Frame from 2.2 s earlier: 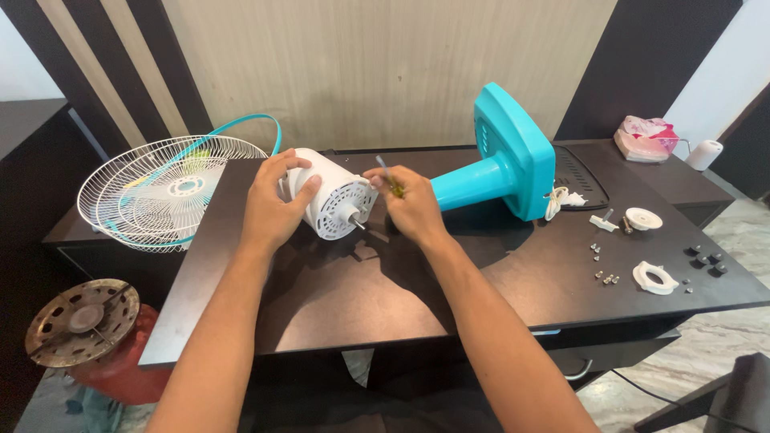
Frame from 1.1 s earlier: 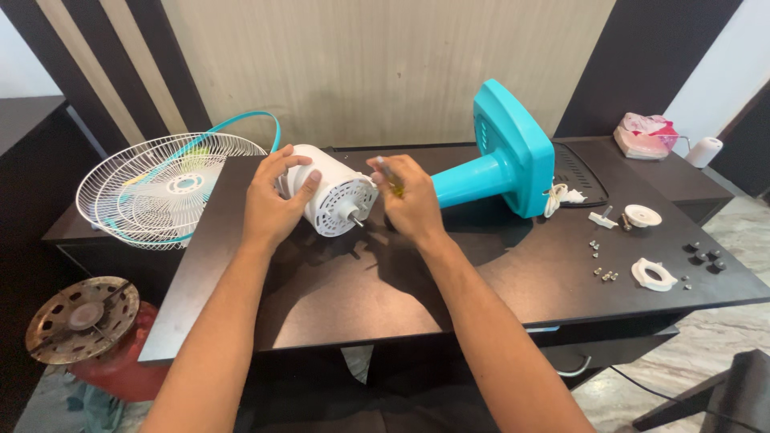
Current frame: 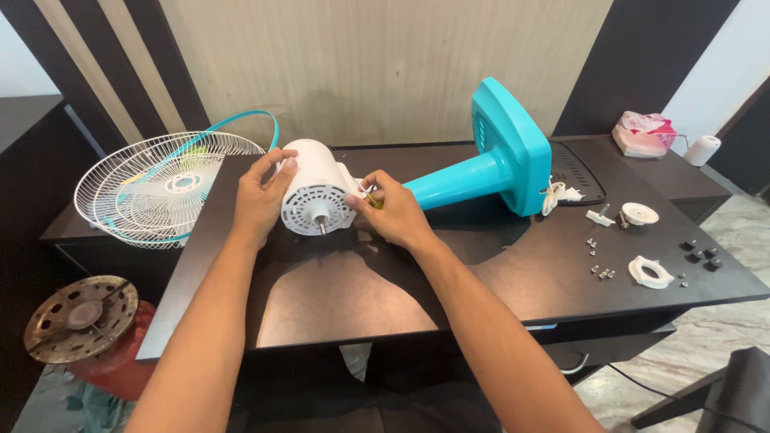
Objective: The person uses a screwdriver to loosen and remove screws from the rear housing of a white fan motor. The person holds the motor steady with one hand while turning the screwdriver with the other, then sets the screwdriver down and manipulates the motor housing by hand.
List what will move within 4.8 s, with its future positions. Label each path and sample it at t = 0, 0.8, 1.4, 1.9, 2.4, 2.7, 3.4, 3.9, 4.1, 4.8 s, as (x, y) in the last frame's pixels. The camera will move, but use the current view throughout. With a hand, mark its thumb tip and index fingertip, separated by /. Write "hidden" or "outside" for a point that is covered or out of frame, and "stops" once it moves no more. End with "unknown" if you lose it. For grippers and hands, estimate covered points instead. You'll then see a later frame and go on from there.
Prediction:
white fan motor: (314, 188) (318, 188) (319, 171) (324, 167) (307, 164) (302, 166) (308, 172) (315, 176) stops
yellow-handled screwdriver: (373, 198) (384, 179) (380, 185) (388, 174) (367, 181) (369, 187) (376, 170) (363, 170) (349, 177) (344, 198)
left hand: (292, 162)/(298, 157) (315, 235)/(291, 148) (302, 167)/(283, 152) (338, 184)/(293, 147) (315, 171)/(265, 145) (297, 155)/(280, 160) (321, 181)/(276, 137) (327, 188)/(270, 127) (333, 194)/(271, 130) (322, 181)/(282, 136)
right hand: (346, 198)/(364, 187) (370, 167)/(368, 178) (349, 183)/(354, 166) (364, 164)/(363, 155) (341, 179)/(344, 152) (345, 179)/(349, 152) (370, 167)/(365, 178) (362, 177)/(356, 190) (349, 192)/(344, 198) (338, 210)/(339, 215)

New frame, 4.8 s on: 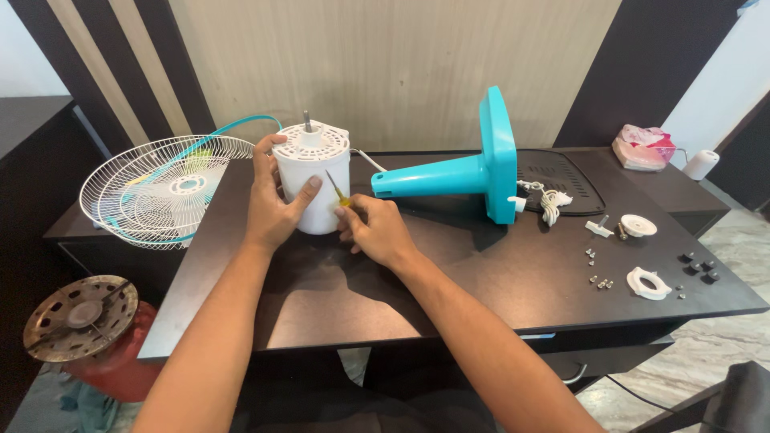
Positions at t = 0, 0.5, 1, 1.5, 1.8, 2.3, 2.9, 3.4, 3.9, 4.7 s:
yellow-handled screwdriver: (343, 198) (346, 193) (350, 193) (340, 190) (338, 192) (343, 190) (366, 179) (355, 178) (356, 173) (361, 164)
left hand: (321, 180)/(283, 135) (338, 195)/(290, 136) (333, 191)/(286, 136) (332, 194)/(268, 125) (332, 197)/(280, 127) (334, 198)/(279, 127) (331, 198)/(268, 124) (327, 199)/(284, 127) (327, 201)/(282, 123) (337, 200)/(301, 143)
right hand: (336, 209)/(337, 215) (335, 203)/(339, 207) (344, 201)/(354, 204) (345, 200)/(344, 200) (339, 202)/(342, 202) (341, 201)/(342, 208) (371, 191)/(364, 196) (354, 173)/(345, 182) (354, 186)/(354, 187) (366, 172)/(364, 176)

